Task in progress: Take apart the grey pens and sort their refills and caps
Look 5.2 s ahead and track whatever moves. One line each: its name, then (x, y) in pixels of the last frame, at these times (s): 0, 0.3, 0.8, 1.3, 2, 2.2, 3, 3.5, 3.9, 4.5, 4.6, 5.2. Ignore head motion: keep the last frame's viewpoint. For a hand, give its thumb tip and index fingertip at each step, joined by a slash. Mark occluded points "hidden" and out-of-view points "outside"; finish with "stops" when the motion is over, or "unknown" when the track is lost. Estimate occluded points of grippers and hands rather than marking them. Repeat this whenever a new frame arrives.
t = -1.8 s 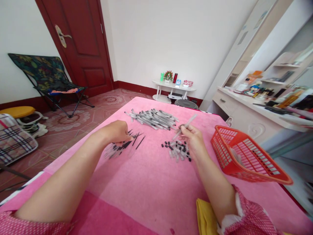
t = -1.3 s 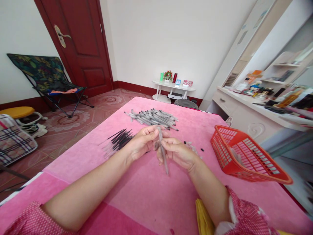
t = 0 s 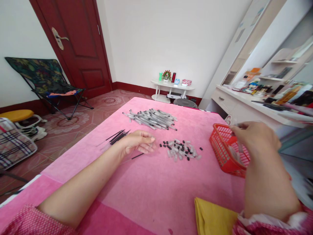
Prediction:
grey pen barrel: hidden hidden hidden hidden (168, 127) (172, 130) (172, 134) (174, 134) (174, 134) (176, 133) stops
left hand: (156, 140)/(155, 142) (151, 149)/(147, 151) (167, 144)/(168, 134) (161, 144)/(167, 143) (161, 145)/(166, 143) (163, 144)/(163, 137) (155, 135)/(157, 145) (157, 136)/(158, 144) (160, 138)/(158, 143) (154, 133)/(153, 144) (153, 132)/(155, 142) (157, 135)/(157, 143)
right hand: (229, 126)/(236, 128) (222, 126)/(230, 126) (190, 129)/(189, 128) (175, 129)/(172, 125) (172, 131)/(171, 129) (169, 133)/(170, 133) (165, 135)/(168, 134) (167, 135)/(169, 134) (168, 134)/(169, 135) (173, 132)/(174, 133) (175, 131)/(176, 133) (171, 133)/(172, 134)

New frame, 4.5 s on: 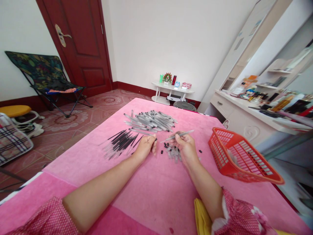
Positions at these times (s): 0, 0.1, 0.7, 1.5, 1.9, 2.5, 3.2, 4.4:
grey pen barrel: (178, 135) (179, 136) (178, 135) (184, 133) (174, 137) (170, 139) (172, 138) (231, 153)
black pen refill: hidden hidden (159, 148) (130, 131) hidden hidden hidden hidden
left hand: (156, 134)/(155, 145) (156, 133)/(157, 143) (159, 137)/(159, 144) (131, 125)/(126, 129) (152, 124)/(153, 135) (157, 134)/(158, 150) (157, 139)/(157, 141) (166, 155)/(172, 153)
right hand: (175, 134)/(176, 135) (178, 134)/(178, 135) (174, 135)/(174, 136) (179, 133)/(179, 133) (170, 137)/(169, 136) (163, 142)/(164, 143) (166, 142)/(167, 144) (223, 142)/(228, 144)

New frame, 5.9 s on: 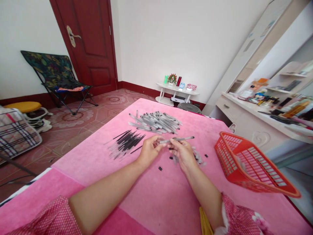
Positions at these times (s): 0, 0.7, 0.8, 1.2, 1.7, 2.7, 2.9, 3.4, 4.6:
grey pen barrel: (177, 140) (174, 139) (173, 143) (176, 147) (176, 146) (174, 147) (174, 146) (191, 136) (189, 138)
left hand: (167, 145)/(165, 142) (162, 139)/(160, 128) (162, 140)/(162, 131) (167, 146)/(165, 150) (165, 143)/(163, 145) (164, 142)/(161, 148) (163, 142)/(159, 152) (162, 140)/(160, 149) (130, 129)/(125, 133)
right hand: (171, 140)/(172, 140) (179, 147)/(183, 155) (179, 149)/(182, 157) (179, 152)/(179, 155) (179, 150)/(180, 155) (178, 150)/(178, 155) (177, 150)/(177, 154) (188, 138)/(186, 134) (192, 141)/(190, 139)

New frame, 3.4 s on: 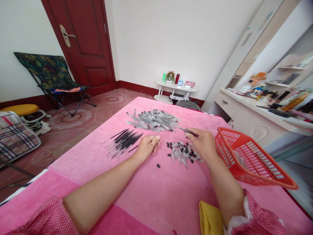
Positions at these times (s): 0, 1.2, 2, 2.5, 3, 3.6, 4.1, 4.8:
grey pen barrel: (189, 132) (187, 134) (181, 134) (178, 135) (179, 135) (192, 129) (181, 137) (191, 136)
left hand: (160, 138)/(158, 146) (127, 128)/(122, 132) (167, 143)/(167, 141) (171, 143)/(168, 146) (171, 150)/(168, 157) (167, 144)/(168, 145) (170, 154)/(168, 145) (171, 154)/(176, 141)
right hand: (186, 134)/(184, 130) (190, 137)/(188, 135) (178, 134)/(176, 135) (174, 134)/(172, 137) (180, 131)/(177, 135) (187, 129)/(185, 131) (176, 142)/(176, 145) (186, 142)/(188, 145)

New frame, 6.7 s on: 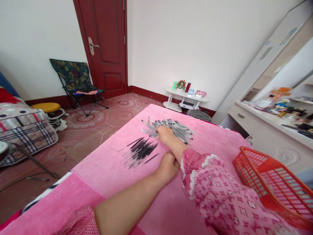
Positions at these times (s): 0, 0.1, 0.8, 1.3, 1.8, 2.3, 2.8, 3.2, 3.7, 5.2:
grey pen barrel: (154, 131) (154, 132) (176, 140) (183, 156) (192, 150) (199, 147) (200, 150) stops
left hand: (180, 164)/(186, 163) (179, 164)/(187, 163) (179, 159)/(184, 155) (180, 151)/(179, 147) (189, 160)/(189, 155) (187, 158)/(186, 156) (180, 151)/(177, 156) (179, 150)/(180, 160) (182, 151)/(180, 159) (181, 151)/(182, 161)
right hand: (158, 136)/(157, 133) (158, 137)/(157, 133) (181, 144)/(181, 142) (191, 164)/(189, 163) (190, 153)/(189, 153) (199, 147)/(196, 149) (192, 151)/(190, 150) stops

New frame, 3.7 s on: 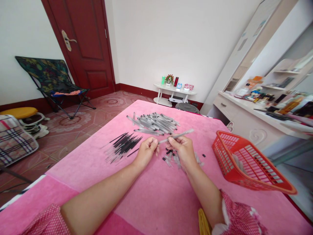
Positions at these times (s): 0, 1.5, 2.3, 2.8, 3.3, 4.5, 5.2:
grey pen barrel: (177, 136) (177, 136) (180, 135) (190, 131) (168, 148) (171, 144) (189, 142)
black pen refill: hidden hidden (164, 144) (137, 141) hidden hidden hidden
left hand: (159, 139)/(159, 148) (158, 140)/(161, 149) (165, 146)/(166, 143) (135, 143)/(134, 147) (151, 135)/(152, 134) (153, 128)/(155, 129) (166, 141)/(166, 141)
right hand: (169, 138)/(169, 138) (169, 138)/(170, 138) (175, 135)/(175, 138) (184, 131)/(183, 135) (166, 152)/(165, 153) (167, 144)/(169, 148) (186, 149)/(189, 153)

